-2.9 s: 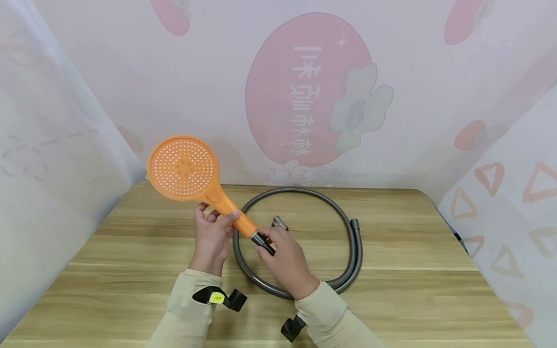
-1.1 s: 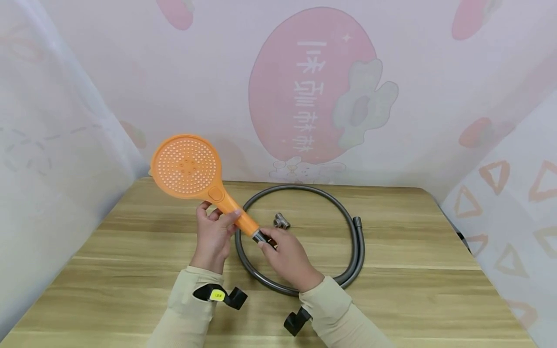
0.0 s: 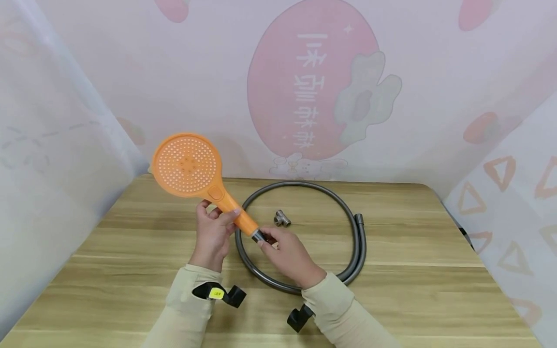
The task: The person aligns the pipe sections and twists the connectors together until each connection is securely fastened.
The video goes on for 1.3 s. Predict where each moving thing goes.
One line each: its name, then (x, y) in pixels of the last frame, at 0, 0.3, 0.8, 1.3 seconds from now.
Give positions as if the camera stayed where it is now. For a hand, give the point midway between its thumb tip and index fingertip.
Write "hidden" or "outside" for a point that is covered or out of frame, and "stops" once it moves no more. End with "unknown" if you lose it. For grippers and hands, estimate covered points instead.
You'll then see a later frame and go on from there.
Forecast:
right hand: (247, 235) (247, 237) (252, 238) (258, 239)

